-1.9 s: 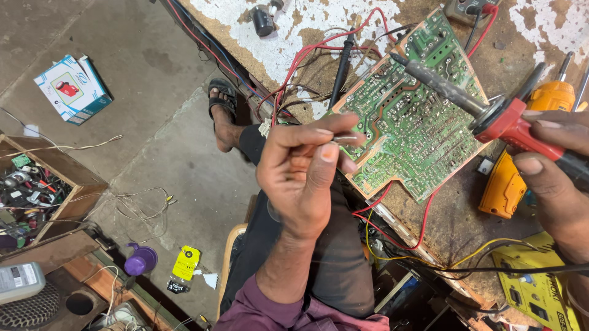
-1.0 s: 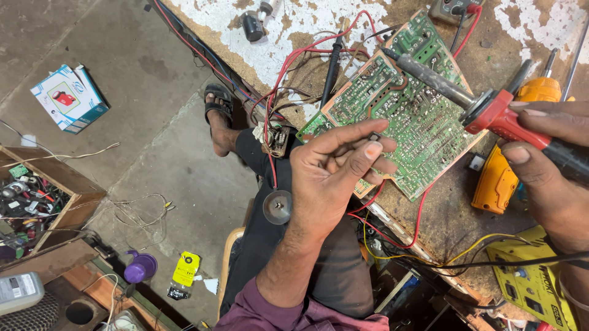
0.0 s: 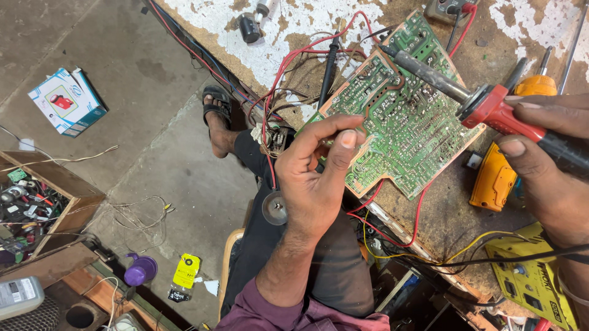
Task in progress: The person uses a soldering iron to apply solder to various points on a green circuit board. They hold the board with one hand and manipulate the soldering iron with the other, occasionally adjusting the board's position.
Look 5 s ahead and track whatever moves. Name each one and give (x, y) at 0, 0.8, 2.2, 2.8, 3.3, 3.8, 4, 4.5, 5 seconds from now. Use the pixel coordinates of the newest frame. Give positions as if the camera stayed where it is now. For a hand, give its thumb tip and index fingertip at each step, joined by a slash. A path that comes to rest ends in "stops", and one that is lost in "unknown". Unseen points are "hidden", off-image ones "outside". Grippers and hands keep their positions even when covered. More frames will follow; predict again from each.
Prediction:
red-handled soldering iron: (485, 108) (488, 109) outside outside outside outside outside outside outside
small black transistor: (355, 130) (369, 138) (408, 140) hidden hidden hidden hidden hidden outside
left hand: (352, 136)/(354, 121) (366, 146)/(362, 135) (407, 145)/(405, 128) outside outside outside outside outside outside
right hand: (502, 142)/(526, 118) (504, 146)/(526, 120) outside outside outside outside outside outside outside

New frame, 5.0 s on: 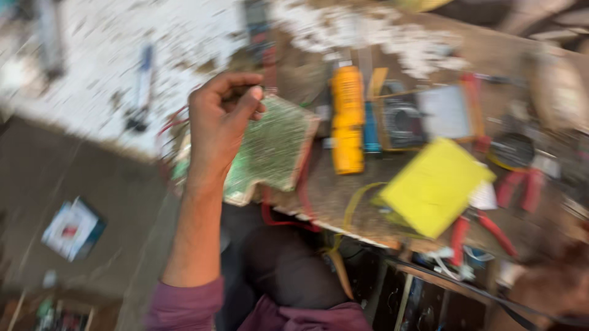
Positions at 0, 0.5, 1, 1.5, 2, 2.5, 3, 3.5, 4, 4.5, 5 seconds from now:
red-handled soldering iron: (480, 200) (418, 180) (369, 164) (371, 175) (385, 178) (360, 176) (354, 170) (342, 173) (310, 166) (307, 176) (322, 159)
green circuit board: (258, 147) (258, 147) (256, 169) (248, 165) stops
small black transistor: (261, 89) (163, 146) (157, 173) (142, 179) (145, 180) (145, 172) stops
left hand: (258, 94)/(259, 86) (155, 147)/(154, 139) (154, 177)/(153, 169) (142, 183)/(137, 176) (145, 184)/(139, 179) (144, 177)/(141, 172) (148, 178)/(142, 172) (149, 178)/(142, 173) (147, 177)/(141, 174) (147, 177)/(138, 174) (146, 177)/(135, 172)
right hand: (546, 218)/(558, 216) (392, 184)/(397, 173) (380, 185)/(382, 169) (389, 185)/(388, 171) (405, 188)/(401, 171) (377, 185)/(381, 170) (375, 187)/(372, 168) (365, 189)/(362, 170) (325, 174)/(330, 154) (322, 192)/(324, 173) (337, 182)/(339, 163)

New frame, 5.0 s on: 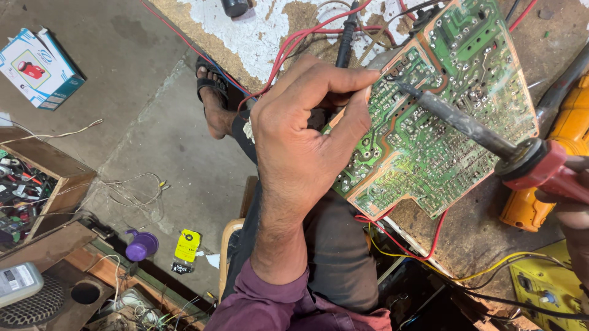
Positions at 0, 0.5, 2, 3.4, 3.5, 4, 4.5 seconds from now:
red-handled soldering iron: (534, 165) (535, 167) (511, 170) (525, 164) (520, 166) (515, 163) (507, 169)
left hand: (365, 90)/(364, 74) (362, 87)/(362, 78) (371, 85)/(354, 90) (369, 89)/(357, 91) (369, 91)/(356, 91) (365, 87)/(358, 86) (369, 86)/(358, 81)
right hand: (547, 216)/(551, 185) (546, 213)/(552, 179) (536, 215)/(539, 178) (547, 197)/(551, 167) (549, 200)/(555, 172) (543, 214)/(537, 184) (536, 216)/(526, 189)

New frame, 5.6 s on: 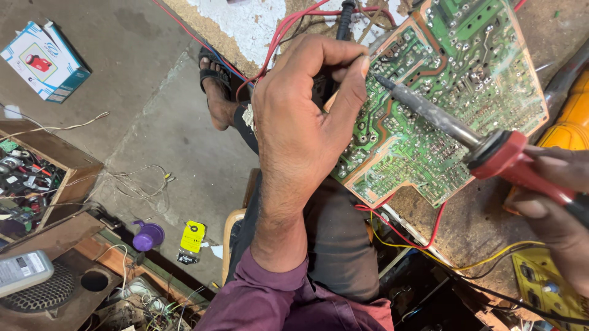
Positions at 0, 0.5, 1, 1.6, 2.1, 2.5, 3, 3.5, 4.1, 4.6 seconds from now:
red-handled soldering iron: (499, 155) (553, 159) (534, 159) (511, 158) (516, 151) (499, 161) (545, 142) (553, 139) stops
left hand: (366, 63)/(352, 60) (368, 63)/(354, 62) (364, 63)/(350, 63) (369, 67)/(352, 64) (369, 67)/(351, 64) (371, 67)/(353, 61) (368, 68)/(352, 65) (331, 56)/(340, 11) (336, 63)/(348, 16) (332, 66)/outside
right hand: (524, 203)/(535, 169) (539, 191)/(544, 160) (541, 190)/(545, 158) (533, 199)/(535, 188) (560, 204)/(559, 164) (526, 209)/(533, 186) (563, 187)/(568, 167) (574, 185)/(583, 164) (580, 180)/(588, 156) (569, 185)/(576, 163)

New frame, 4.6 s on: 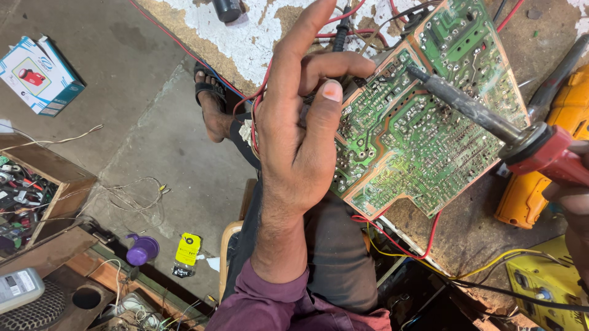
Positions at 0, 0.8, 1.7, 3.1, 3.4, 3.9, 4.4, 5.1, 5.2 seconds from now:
red-handled soldering iron: (539, 149) (538, 152) (495, 164) (494, 172) (496, 159) (474, 178) (539, 164) (502, 171) (501, 170)
small black transistor: (361, 83) (373, 79) (371, 80) (372, 81) (371, 80) (372, 79) (377, 76) (375, 79) (369, 82)
left hand: (331, 83)/(315, 22) (370, 78)/(343, 88) (368, 76)/(339, 90) (371, 79)/(341, 86) (368, 78)/(340, 86) (371, 78)/(341, 89) (373, 77)/(344, 87) (371, 80)/(348, 85) (361, 76)/(348, 82)
right hand: (556, 193)/(562, 172) (553, 203)/(555, 171) (522, 203)/(526, 181) (516, 213)/(531, 192) (527, 202)/(534, 167) (499, 216)/(512, 191) (563, 218)/(571, 172) (522, 216)/(532, 190) (525, 216)/(539, 190)

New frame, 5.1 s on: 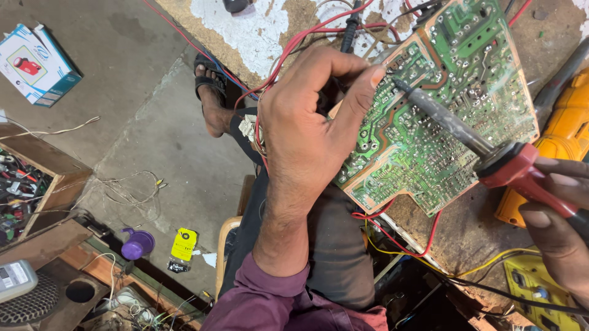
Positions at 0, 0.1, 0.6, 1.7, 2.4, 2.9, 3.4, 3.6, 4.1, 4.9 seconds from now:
red-handled soldering iron: (509, 166) (507, 165) (498, 167) (530, 151) (520, 152) (521, 152) (518, 154) (520, 155) (493, 165) (483, 175)
small black transistor: (384, 70) (378, 72) (375, 70) (379, 63) (382, 71) (381, 70) (381, 70) (381, 70) (370, 72) (371, 74)
left hand: (379, 71)/(355, 76) (370, 66)/(355, 73) (369, 70)/(349, 87) (372, 62)/(351, 80) (378, 73)/(355, 75) (364, 66)/(348, 83) (363, 66)/(339, 91) (365, 63)/(339, 90) (366, 72)/(352, 73) (370, 82)/(354, 82)
right hand: (529, 212)/(539, 186) (531, 213)/(546, 186) (520, 212)/(532, 196) (569, 206)/(579, 173) (552, 199)/(572, 175) (552, 197)/(570, 175) (550, 199)/(568, 176) (552, 200)/(567, 174) (524, 210)/(545, 182) (509, 207)/(518, 171)

